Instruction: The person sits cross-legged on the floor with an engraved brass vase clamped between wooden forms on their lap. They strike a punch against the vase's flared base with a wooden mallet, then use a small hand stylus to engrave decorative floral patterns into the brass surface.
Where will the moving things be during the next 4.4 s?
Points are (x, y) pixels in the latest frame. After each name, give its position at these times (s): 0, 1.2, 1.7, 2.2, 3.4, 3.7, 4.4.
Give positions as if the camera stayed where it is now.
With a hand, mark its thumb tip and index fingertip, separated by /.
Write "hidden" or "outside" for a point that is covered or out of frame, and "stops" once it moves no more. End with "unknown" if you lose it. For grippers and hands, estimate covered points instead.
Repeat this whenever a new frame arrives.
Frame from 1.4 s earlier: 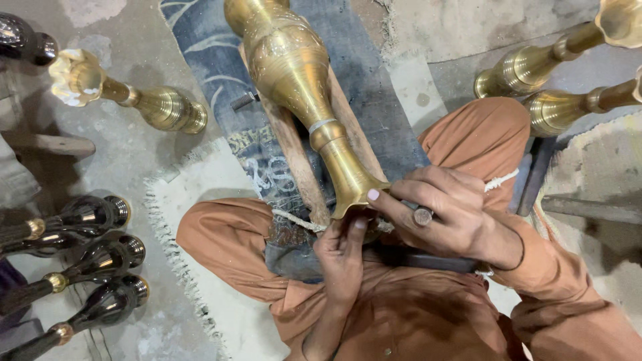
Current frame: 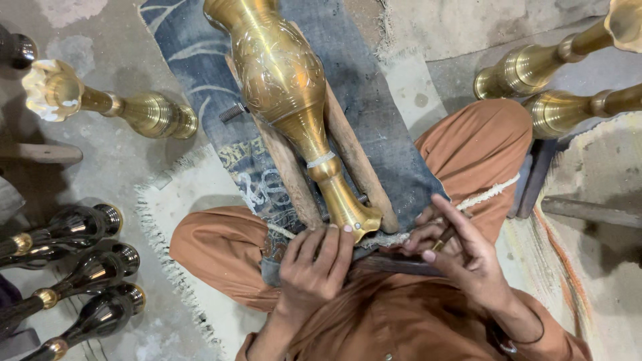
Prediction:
small engraving stylus: (444, 237) (372, 176) (371, 177) (371, 178) (375, 179) (375, 179) (377, 186)
left hand: (345, 243)/(346, 225) (331, 237)/(330, 232) stops
right hand: (427, 256)/(432, 199) (361, 187)/(365, 175) (360, 186)/(363, 175) (359, 189)/(364, 177) (360, 194)/(365, 183) (361, 195)/(365, 184) (365, 203)/(370, 191)

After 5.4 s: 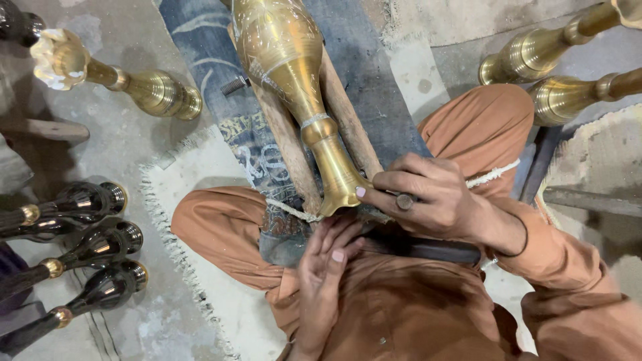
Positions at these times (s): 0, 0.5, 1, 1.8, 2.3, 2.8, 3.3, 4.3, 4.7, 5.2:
small engraving stylus: (399, 199) (382, 215) (428, 170) (401, 194) (390, 207) (378, 162) (367, 170) (371, 162) (396, 160) (395, 228)
left hand: (338, 249)/(334, 215) (337, 214)/(344, 194) (336, 211)/(355, 191) (324, 217)/(347, 196) (292, 226)/(344, 200) (291, 224)/(368, 203) (291, 224)/(357, 213) (289, 225)/(357, 204) (335, 220)/(358, 212) (340, 222)/(353, 209)
right hand: (381, 202)/(365, 188) (377, 218)/(361, 203) (393, 184)/(393, 167) (382, 204)/(380, 183) (367, 217)/(364, 200) (373, 176)/(378, 143) (360, 177)/(366, 164) (367, 170)/(372, 160) (393, 168)/(400, 157) (383, 232)/(363, 207)

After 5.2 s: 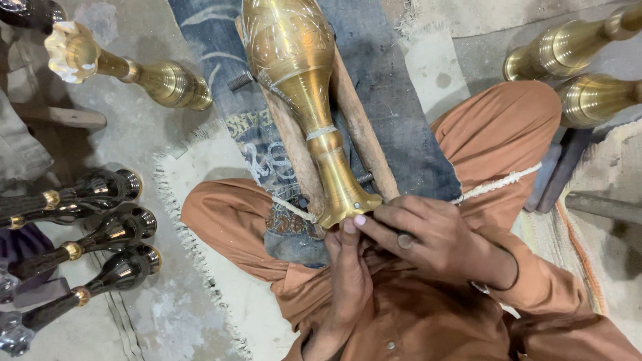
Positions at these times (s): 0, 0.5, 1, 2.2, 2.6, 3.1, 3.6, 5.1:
engraved brass vase: (299, 84) (307, 83) (311, 80) (321, 78) (320, 78) (319, 79) (319, 80) (302, 76)
small engraving stylus: (399, 238) (423, 210) (438, 197) (362, 183) (368, 181) (371, 182) (371, 186) (410, 175)
left hand: (344, 226)/(359, 212) (372, 224)/(368, 212) (341, 229)/(339, 209) (350, 227)/(340, 208) (346, 227)/(340, 209) (345, 227)/(338, 208) (347, 229)/(340, 208) (333, 221)/(328, 197)
right hand: (387, 240)/(367, 215) (394, 214)/(385, 205) (414, 209)/(407, 197) (348, 205)/(336, 187) (357, 199)/(347, 183) (359, 198)/(351, 183) (357, 197)/(350, 185) (392, 202)/(381, 173)

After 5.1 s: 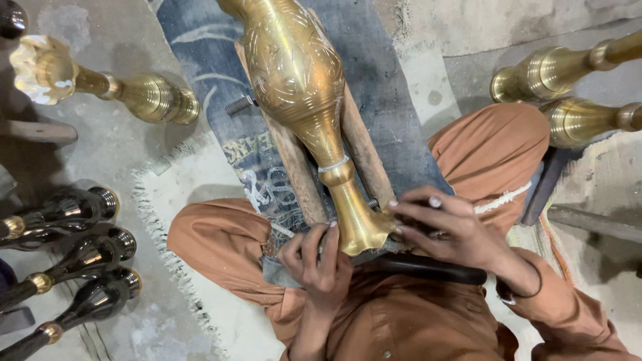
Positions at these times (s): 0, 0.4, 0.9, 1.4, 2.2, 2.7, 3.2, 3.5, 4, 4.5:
small engraving stylus: (419, 205) (418, 187) (387, 189) (388, 183) (388, 183) (388, 183) (391, 189) (389, 188) (394, 198) (392, 196)
left hand: (338, 249)/(334, 225) (332, 247)/(334, 236) (337, 249)/(342, 239) (336, 250)/(341, 237) (339, 250)/(342, 239) (339, 253)/(340, 239) stops
right hand: (400, 231)/(391, 204) (407, 207)/(407, 161) (375, 201)/(383, 177) (367, 195)/(375, 182) (367, 196)/(376, 183) (369, 196)/(375, 184) (370, 203)/(374, 190) (370, 202)/(377, 191) (372, 210)/(377, 198) (374, 212)/(379, 203)

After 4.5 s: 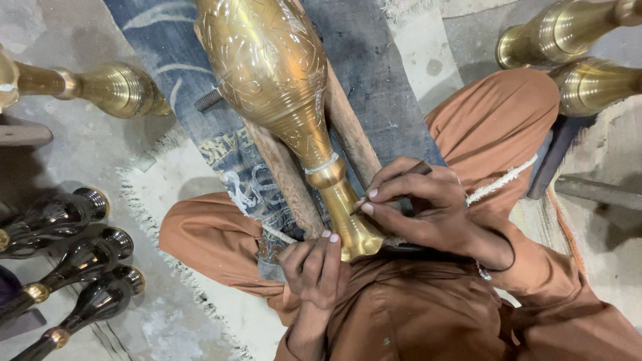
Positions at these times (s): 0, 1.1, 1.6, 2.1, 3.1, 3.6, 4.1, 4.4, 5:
engraved brass vase: (279, 98) (287, 88) (291, 93) (294, 96) (291, 98) (286, 97) (281, 99) (277, 96) (275, 94)
small engraving stylus: (389, 190) (393, 174) (374, 187) (364, 189) (364, 183) (371, 173) (374, 170) stops
left hand: (335, 249)/(332, 232) (348, 250)/(349, 231) (349, 252)/(359, 234) (351, 252)/(357, 239) (349, 255)/(357, 234) (331, 247)/(354, 231) (339, 244)/(352, 232) stops
right hand: (369, 208)/(375, 199) (377, 201)/(372, 181) (352, 206)/(348, 192) (346, 210)/(341, 198) (356, 214)/(352, 203) (364, 207)/(361, 197) (366, 205)/(364, 193) (371, 209)/(369, 196) (374, 202)/(370, 194)

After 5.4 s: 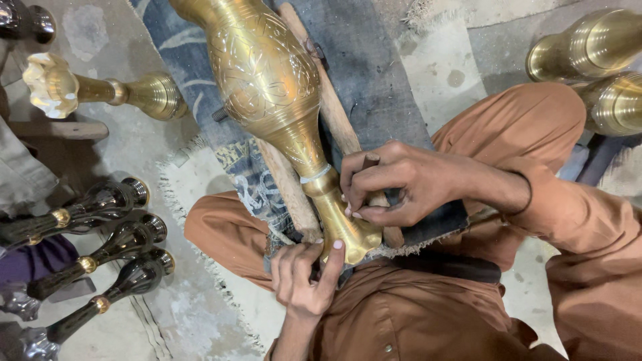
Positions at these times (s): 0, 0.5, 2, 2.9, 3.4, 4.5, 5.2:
small engraving stylus: (360, 182) (353, 196) (358, 181) (395, 175) (381, 193) (375, 202) (371, 198)
left hand: (332, 247)/(339, 241) (329, 249)/(340, 241) (332, 248)/(338, 243) (319, 256)/(340, 238) (319, 254)/(325, 238) (330, 256)/(330, 245) (329, 255)/(331, 245)
right hand: (364, 216)/(357, 208) (339, 220)/(333, 206) (353, 211)/(350, 202) (379, 201)/(382, 189) (371, 204)/(382, 175) (367, 209)/(376, 197) (362, 204)/(369, 194)

